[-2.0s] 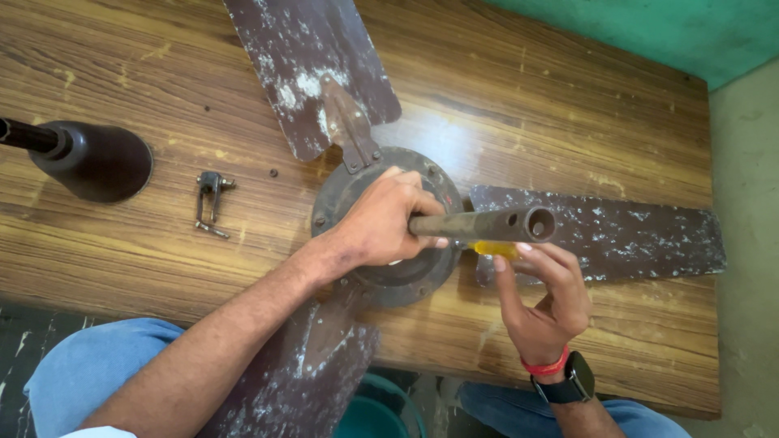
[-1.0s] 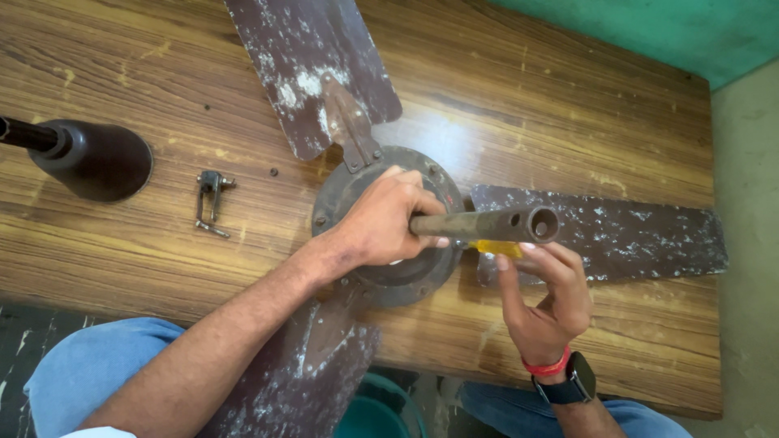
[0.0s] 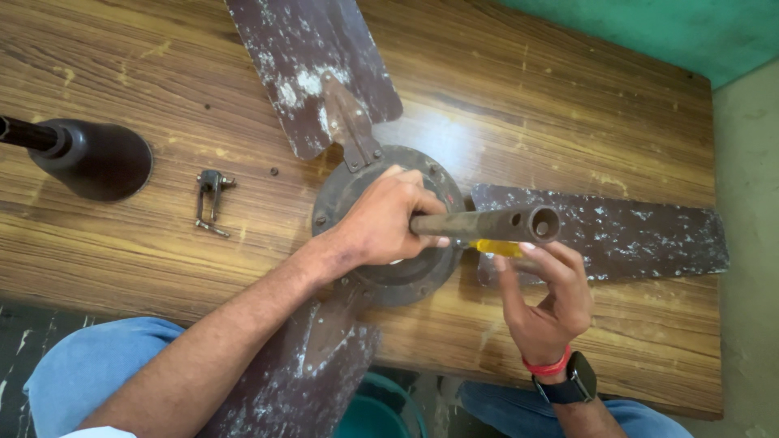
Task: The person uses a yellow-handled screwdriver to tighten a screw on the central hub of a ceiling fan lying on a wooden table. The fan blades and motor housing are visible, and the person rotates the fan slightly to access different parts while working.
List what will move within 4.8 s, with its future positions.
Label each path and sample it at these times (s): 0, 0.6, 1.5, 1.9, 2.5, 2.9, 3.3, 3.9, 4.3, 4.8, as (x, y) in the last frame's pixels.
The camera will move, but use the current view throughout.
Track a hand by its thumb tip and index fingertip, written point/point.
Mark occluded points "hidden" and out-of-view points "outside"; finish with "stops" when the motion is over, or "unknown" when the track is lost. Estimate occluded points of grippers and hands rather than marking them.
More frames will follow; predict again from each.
yellow-handled screwdriver: (489, 246) (488, 246) (489, 247) (490, 247) (492, 247) (492, 246) (491, 245) (492, 245) (498, 244) (503, 298)
right hand: (501, 260)/(528, 243) (503, 258)/(527, 244) (501, 260)/(528, 246) (503, 258)/(528, 243) (501, 261)/(525, 244) (501, 260)/(529, 242) (503, 261)/(530, 243) (507, 258)/(533, 240) (516, 253)/(536, 236) (488, 308)/(486, 302)

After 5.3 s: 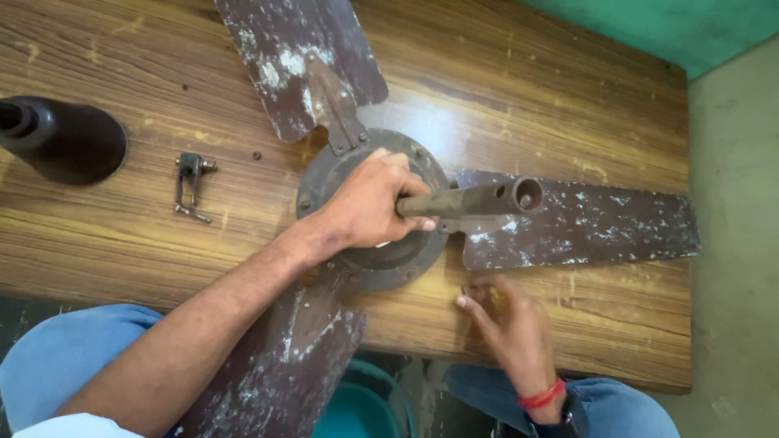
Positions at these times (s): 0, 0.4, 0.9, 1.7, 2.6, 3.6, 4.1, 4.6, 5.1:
yellow-handled screwdriver: (494, 296) (458, 304) (448, 302) (519, 205) (517, 198) (516, 203) (513, 198) hidden hidden
left hand: (434, 233)/(425, 218) (436, 233)/(431, 215) (436, 233)/(432, 214) (432, 233)/(427, 217) (434, 251)/(419, 157) (425, 265)/(442, 223) (422, 258)/(432, 227) stops
right hand: (461, 301)/(476, 286) (439, 300)/(437, 289) (426, 299)/(425, 286) (500, 215)/(512, 186) (491, 213)/(520, 171) (488, 214)/(517, 172) (491, 213)/(520, 170) (485, 211)/(516, 169) (486, 212)/(514, 172)

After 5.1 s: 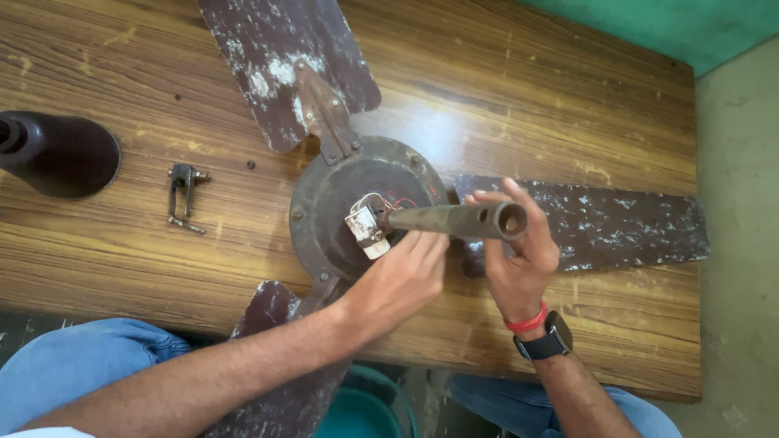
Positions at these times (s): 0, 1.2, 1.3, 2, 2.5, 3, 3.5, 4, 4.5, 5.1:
right hand: (482, 220)/(510, 180) (492, 213)/(500, 191) (492, 213)/(501, 192) (494, 215)/(499, 196) (479, 212)/(487, 188) (483, 213)/(508, 199) (484, 218)/(507, 203) (486, 218)/(509, 208) stops

